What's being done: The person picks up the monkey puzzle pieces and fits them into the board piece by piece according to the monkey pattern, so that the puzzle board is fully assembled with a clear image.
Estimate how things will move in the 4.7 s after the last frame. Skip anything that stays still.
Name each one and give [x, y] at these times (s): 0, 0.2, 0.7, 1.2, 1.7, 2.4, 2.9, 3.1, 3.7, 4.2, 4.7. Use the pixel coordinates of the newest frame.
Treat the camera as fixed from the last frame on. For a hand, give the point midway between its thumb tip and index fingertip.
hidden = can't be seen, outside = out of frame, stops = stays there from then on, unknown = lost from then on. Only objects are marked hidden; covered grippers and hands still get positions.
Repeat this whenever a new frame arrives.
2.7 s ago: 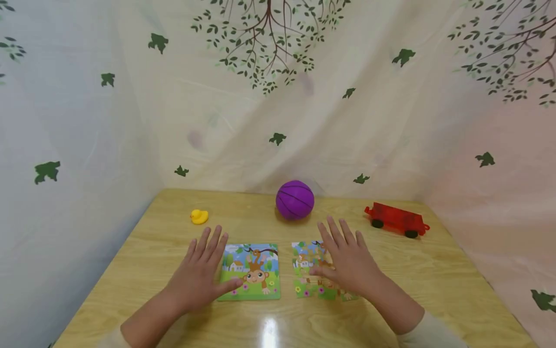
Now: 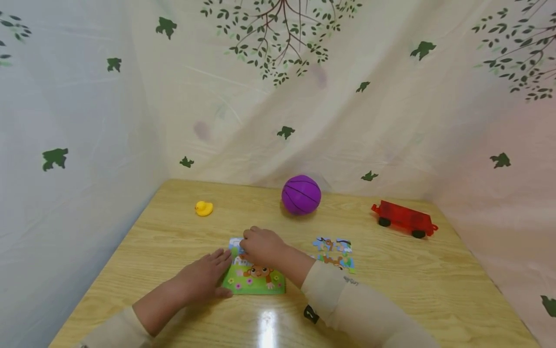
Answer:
monkey tail and branch puzzle piece: [325, 245] [325, 245] [325, 245] [325, 245] [323, 244] [306, 239] [270, 241] [259, 244] [253, 246] stops
right hand: [244, 254] [244, 253] [260, 237] [316, 230] [322, 245] [309, 242] [271, 245] [261, 248] [255, 250] stops

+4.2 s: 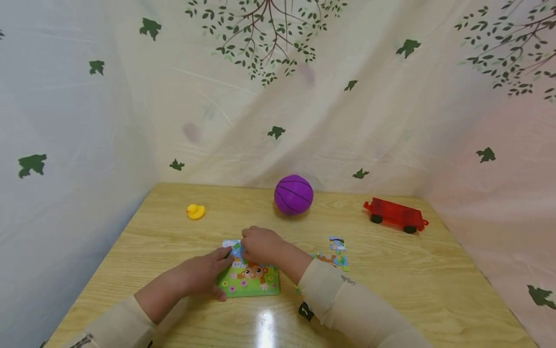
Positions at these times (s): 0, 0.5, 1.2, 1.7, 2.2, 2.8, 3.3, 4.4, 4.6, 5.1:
dark branch corner puzzle piece: [337, 244] [337, 244] [338, 245] [338, 246] [337, 242] [330, 237] [297, 238] [262, 248] stops
right hand: [248, 252] [245, 250] [300, 233] [332, 237] [333, 245] [326, 240] [295, 241] [262, 252] stops

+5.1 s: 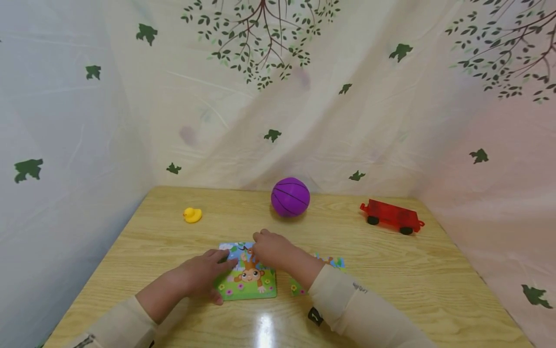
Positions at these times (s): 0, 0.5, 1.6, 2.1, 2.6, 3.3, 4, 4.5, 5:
little house puzzle piece: hidden hidden [295, 261] [294, 261] [286, 258] [235, 267] [230, 267] stops
right hand: [257, 258] [258, 253] [298, 263] [298, 262] [290, 255] [243, 263] [235, 264] stops

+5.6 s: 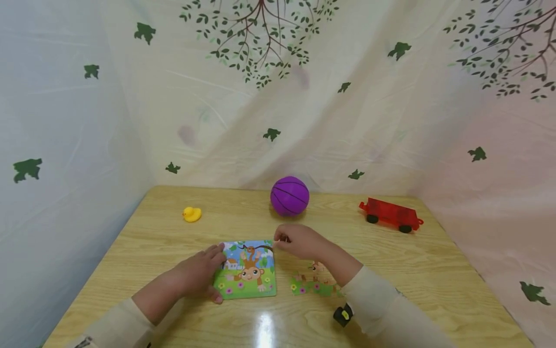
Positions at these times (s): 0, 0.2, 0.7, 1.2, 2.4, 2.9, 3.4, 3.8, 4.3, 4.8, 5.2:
monkey face center puzzle piece: [316, 267] [316, 267] [314, 261] [310, 259] [250, 264] [249, 265] [245, 266] [241, 266] [242, 267] [243, 266] [247, 267]
right hand: [276, 244] [294, 245] [311, 264] [309, 262] [254, 262] [257, 275] [251, 274] [241, 271] [241, 271] [247, 275] [285, 256]

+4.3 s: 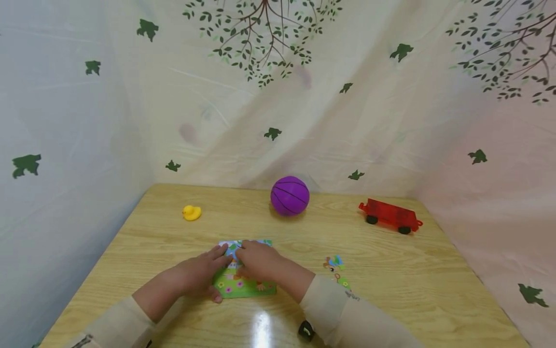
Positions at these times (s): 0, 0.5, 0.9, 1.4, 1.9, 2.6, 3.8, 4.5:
monkey ear and tree puzzle piece: [334, 263] [334, 263] [334, 263] [334, 263] [331, 259] [294, 258] [259, 264] [256, 266]
right hand: [240, 269] [247, 274] [285, 255] [330, 257] [328, 263] [291, 260] [257, 269] [255, 267]

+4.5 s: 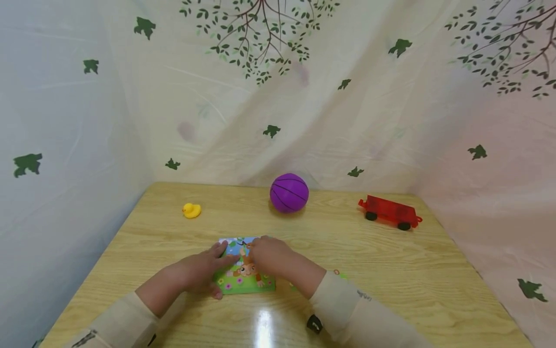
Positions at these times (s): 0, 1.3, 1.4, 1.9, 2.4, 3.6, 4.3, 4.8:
flowery grass corner puzzle piece: hidden [296, 281] [296, 281] [272, 278] [232, 279] [225, 282] stops
left hand: [232, 276] [228, 270] [228, 271] [227, 273] [228, 268] [226, 263] stops
right hand: [255, 264] [299, 284] [300, 285] [278, 281] [239, 279] [234, 288] [282, 267] [319, 284]

